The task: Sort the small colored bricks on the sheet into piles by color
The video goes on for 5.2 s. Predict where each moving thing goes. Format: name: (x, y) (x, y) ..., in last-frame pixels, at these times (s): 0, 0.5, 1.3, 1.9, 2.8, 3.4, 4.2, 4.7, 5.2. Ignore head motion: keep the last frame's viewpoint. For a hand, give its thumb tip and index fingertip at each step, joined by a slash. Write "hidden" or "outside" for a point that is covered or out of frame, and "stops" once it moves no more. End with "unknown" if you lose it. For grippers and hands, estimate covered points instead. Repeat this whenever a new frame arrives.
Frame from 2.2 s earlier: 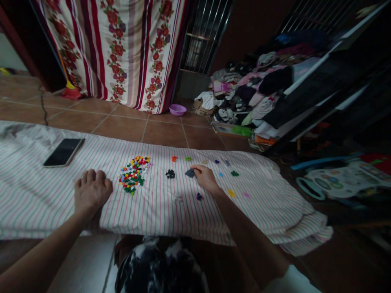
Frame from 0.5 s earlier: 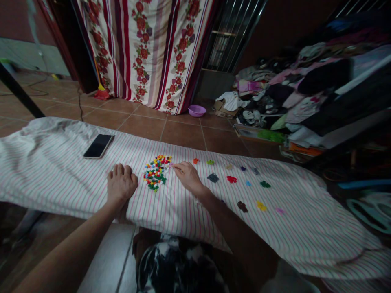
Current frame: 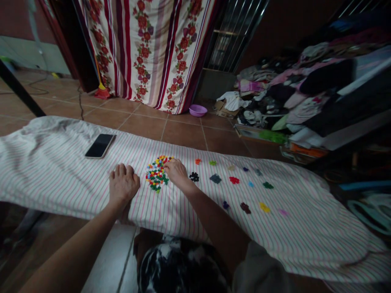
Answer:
small black brick: hidden (166, 163) (196, 170) (195, 172) (195, 173) hidden hidden hidden hidden
small black brick: hidden hidden hidden hidden hidden hidden (173, 159) (179, 155) (194, 169)
right hand: (165, 167)/(163, 169) (168, 166)/(165, 166) (199, 171)/(192, 171) (199, 173)/(191, 172) (199, 172)/(191, 172) (176, 167)/(171, 168) (172, 162)/(172, 161) (181, 157)/(178, 156) (196, 171)/(192, 172)

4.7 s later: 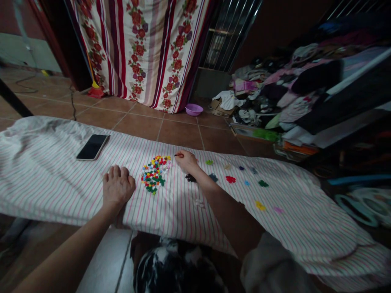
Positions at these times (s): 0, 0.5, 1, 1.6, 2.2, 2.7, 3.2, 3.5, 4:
small black brick: (175, 155) (190, 169) (189, 172) (189, 174) hidden hidden hidden hidden hidden
small brown brick: hidden hidden hidden hidden hidden hidden (164, 157) (168, 155) (187, 158)
right hand: (177, 158)/(175, 156) (193, 171)/(188, 172) (194, 172)/(188, 172) (195, 174)/(185, 175) (187, 168)/(179, 169) (172, 160)/(167, 160) (167, 158)/(163, 158) (169, 157)/(166, 157) (187, 160)/(184, 159)

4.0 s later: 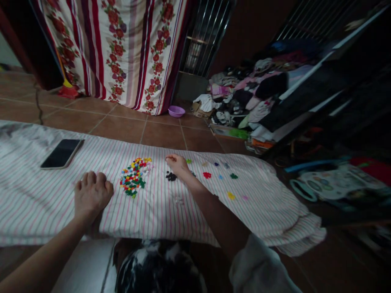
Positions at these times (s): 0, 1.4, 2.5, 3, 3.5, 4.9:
small brown brick: (167, 158) (221, 199) hidden hidden hidden hidden
small red brick: hidden hidden hidden hidden (140, 162) (192, 168)
right hand: (167, 160)/(164, 159) (225, 203)/(218, 198) (162, 175)/(153, 175) (145, 163)/(140, 165) (143, 162)/(140, 164) (194, 170)/(189, 170)

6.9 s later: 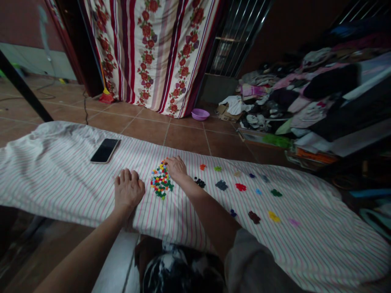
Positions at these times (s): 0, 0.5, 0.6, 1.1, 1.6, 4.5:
small brown brick: hidden (166, 163) (165, 164) (174, 173) (255, 212) hidden
right hand: (169, 164)/(164, 165) (168, 165)/(165, 166) (168, 165)/(165, 166) (176, 178)/(171, 175) (259, 215)/(251, 209) (295, 226)/(289, 217)

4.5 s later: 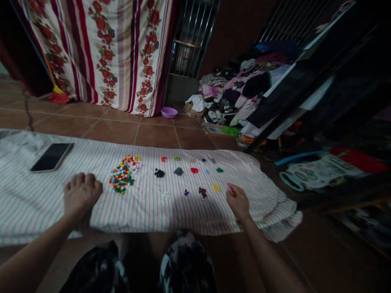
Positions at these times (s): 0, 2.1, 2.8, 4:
right hand: (230, 190)/(227, 184) (215, 188)/(211, 187) (183, 177)/(180, 172) (141, 171)/(134, 170)

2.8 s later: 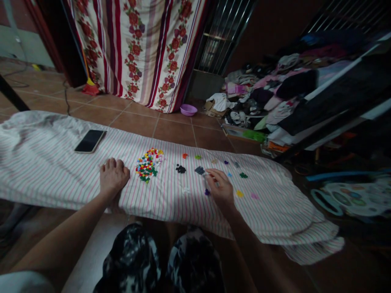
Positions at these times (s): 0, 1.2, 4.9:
small white brick: hidden (158, 160) (185, 189)
right hand: (208, 177)/(204, 172) (163, 165)/(157, 163) (189, 195)/(183, 190)

